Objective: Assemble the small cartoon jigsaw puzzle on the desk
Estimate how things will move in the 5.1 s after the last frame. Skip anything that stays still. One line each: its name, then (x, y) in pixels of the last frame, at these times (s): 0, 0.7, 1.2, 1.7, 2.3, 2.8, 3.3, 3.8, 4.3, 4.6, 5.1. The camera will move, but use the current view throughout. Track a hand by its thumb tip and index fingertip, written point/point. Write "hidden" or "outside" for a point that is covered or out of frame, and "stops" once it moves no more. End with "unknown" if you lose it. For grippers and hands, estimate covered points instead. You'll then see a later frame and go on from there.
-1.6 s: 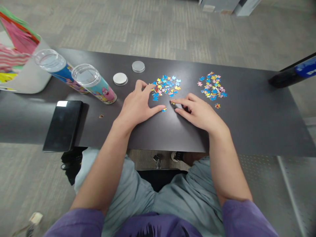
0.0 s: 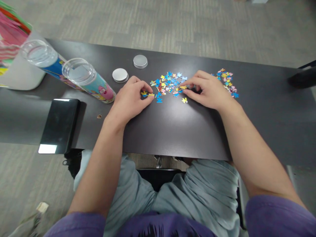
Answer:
yellow puzzle piece: (151, 95) (153, 97) (168, 103) (173, 110) (172, 113) (172, 113) (172, 113) (172, 113) (171, 112) (172, 113) hidden
yellow puzzle piece: (185, 100) (185, 100) (185, 100) (185, 100) (185, 100) (185, 100) (185, 100) (185, 100) (184, 101) (183, 104) (188, 106)
blue and yellow puzzle piece: (183, 88) (181, 91) (182, 87) (182, 98) (176, 108) (166, 105) (173, 101) (190, 95) (192, 98) stops
left hand: (150, 97)/(151, 94) (153, 100)/(156, 95) (167, 107)/(168, 102) (170, 112)/(170, 112) (175, 109)/(173, 102) (166, 108)/(163, 105) (179, 108)/(166, 105) (170, 112)/(168, 110) (170, 115)/(169, 112) (171, 117)/(170, 113) (182, 107)/(181, 103)
right hand: (183, 91)/(178, 89) (180, 95)/(177, 92) (177, 93)/(178, 87) (177, 100)/(184, 94) (173, 109)/(176, 101) (171, 117)/(175, 110) (172, 108)/(177, 101) (187, 94)/(191, 92) (180, 108)/(187, 102) (179, 111)/(186, 104) (186, 103)/(195, 97)

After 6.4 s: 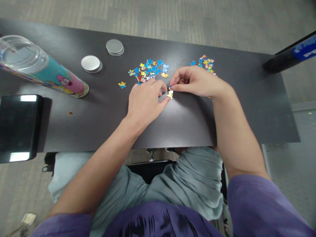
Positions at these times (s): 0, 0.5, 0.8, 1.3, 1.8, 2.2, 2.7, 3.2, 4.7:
yellow corner puzzle piece: hidden hidden hidden hidden hidden hidden (148, 79) (153, 86) (160, 103)
left hand: (166, 97)/(166, 94) (159, 94)/(160, 90) (144, 89)/(146, 88) (135, 90)/(137, 89) (137, 90)/(137, 79) (135, 87)/(140, 80) (130, 84)/(135, 84) (139, 89)/(142, 86) (154, 105)/(154, 103)
right hand: (166, 95)/(172, 87) (165, 99)/(171, 91) (166, 95)/(171, 89) (167, 96)/(175, 90) (164, 82)/(161, 76) (150, 89)/(147, 82) (152, 87)/(151, 82) (153, 88)/(153, 85) (156, 103)/(163, 100)

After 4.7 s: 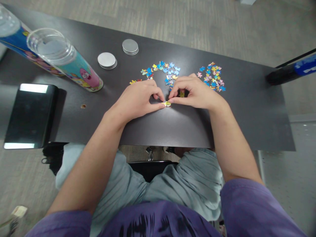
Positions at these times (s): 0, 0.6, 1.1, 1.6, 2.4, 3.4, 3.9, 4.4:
yellow puzzle piece: (165, 104) (168, 105) (175, 105) (175, 105) (175, 104) (176, 109) stops
yellow puzzle piece: (182, 94) (182, 95) (179, 98) (179, 97) (178, 99) (179, 104) stops
blue and yellow puzzle piece: hidden (182, 90) (180, 93) (179, 93) (179, 94) (179, 98) stops
yellow corner puzzle piece: (168, 103) (171, 106) (177, 105) (178, 105) (178, 105) (179, 109) stops
yellow puzzle piece: (155, 67) (155, 67) (155, 67) (155, 67) (155, 67) (155, 67) (155, 67) (158, 80)
left hand: (162, 105)/(162, 103) (167, 106)/(165, 105) (172, 105)/(171, 104) (172, 106)/(172, 104) (173, 105)/(172, 103) (173, 111)/(173, 109) (153, 95)/(154, 90) (147, 88)/(149, 86)
right hand: (166, 103)/(171, 101) (181, 101)/(185, 91) (177, 105)/(179, 97) (178, 101)/(179, 99) (175, 103)/(179, 96) (178, 94)/(183, 91) (170, 78)/(168, 75) (156, 84)/(158, 80)

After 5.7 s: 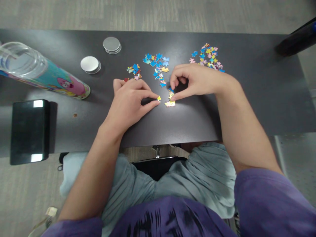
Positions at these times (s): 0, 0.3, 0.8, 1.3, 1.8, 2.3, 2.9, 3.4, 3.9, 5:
yellow puzzle piece: (159, 99) (159, 104) (163, 103) (164, 103) hidden hidden (169, 108) stops
left hand: (162, 100)/(158, 101) (164, 105)/(159, 105) (165, 105)/(159, 103) (166, 106)/(162, 103) (165, 102)/(165, 104) (171, 107)/(170, 106) (174, 110)/(172, 109) (122, 88)/(120, 79) (125, 94)/(129, 91) (151, 96)/(148, 76)
right hand: (169, 107)/(175, 91) (170, 106)/(174, 90) (168, 105)/(174, 89) (170, 105)/(173, 90) (168, 91)/(178, 83) (169, 76)/(171, 72) (162, 75)/(160, 68) (168, 73)/(166, 68) (164, 85)/(164, 72) (165, 80)/(159, 72)

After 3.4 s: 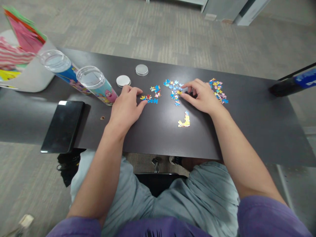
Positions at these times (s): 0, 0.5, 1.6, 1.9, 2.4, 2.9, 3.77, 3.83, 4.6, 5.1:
orange-yellow puzzle piece: (179, 93) (180, 93) (180, 93) (180, 93) (180, 93) (180, 93) (181, 99) (181, 100) (183, 99) (183, 102)
left hand: (142, 101)/(142, 94) (145, 107)/(147, 104) (166, 112)/(165, 95) (167, 115)/(169, 99) (166, 113)/(164, 95) (165, 110)/(161, 91) (164, 110)/(164, 94) (163, 108)/(163, 92) (155, 105)/(158, 96) (150, 99)/(156, 102)
right hand: (181, 96)/(180, 91) (177, 104)/(177, 94) (178, 100)/(174, 93) (177, 102)/(173, 94) (176, 101)/(174, 92) (185, 93)/(183, 87) (183, 99)/(179, 99) (183, 99)/(179, 100) (182, 98)/(179, 96) (181, 99)/(180, 99)

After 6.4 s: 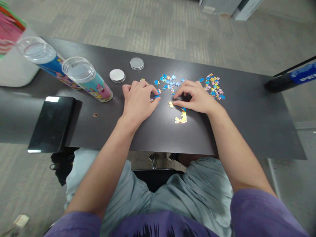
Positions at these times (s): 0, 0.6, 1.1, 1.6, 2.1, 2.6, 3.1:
orange-yellow puzzle piece: (171, 104) (166, 105) (166, 105) (166, 105) (167, 105) (166, 106) (165, 103)
blue puzzle piece: (157, 96) (170, 98) (183, 105) stops
blue puzzle piece: (183, 80) (183, 80) (183, 80) (183, 80) (183, 80) (182, 86) (181, 93)
left hand: (156, 98)/(157, 96) (165, 98)/(167, 95) (168, 109)/(167, 104) (168, 108)/(167, 104) (165, 108)/(165, 106) (163, 104)/(164, 104) (162, 102)/(163, 103)
right hand: (172, 103)/(175, 100) (169, 100)/(173, 99) (181, 106)/(185, 104) (180, 108)/(185, 105) (183, 92)/(183, 87) (183, 88)/(182, 86) (180, 96)/(185, 93)

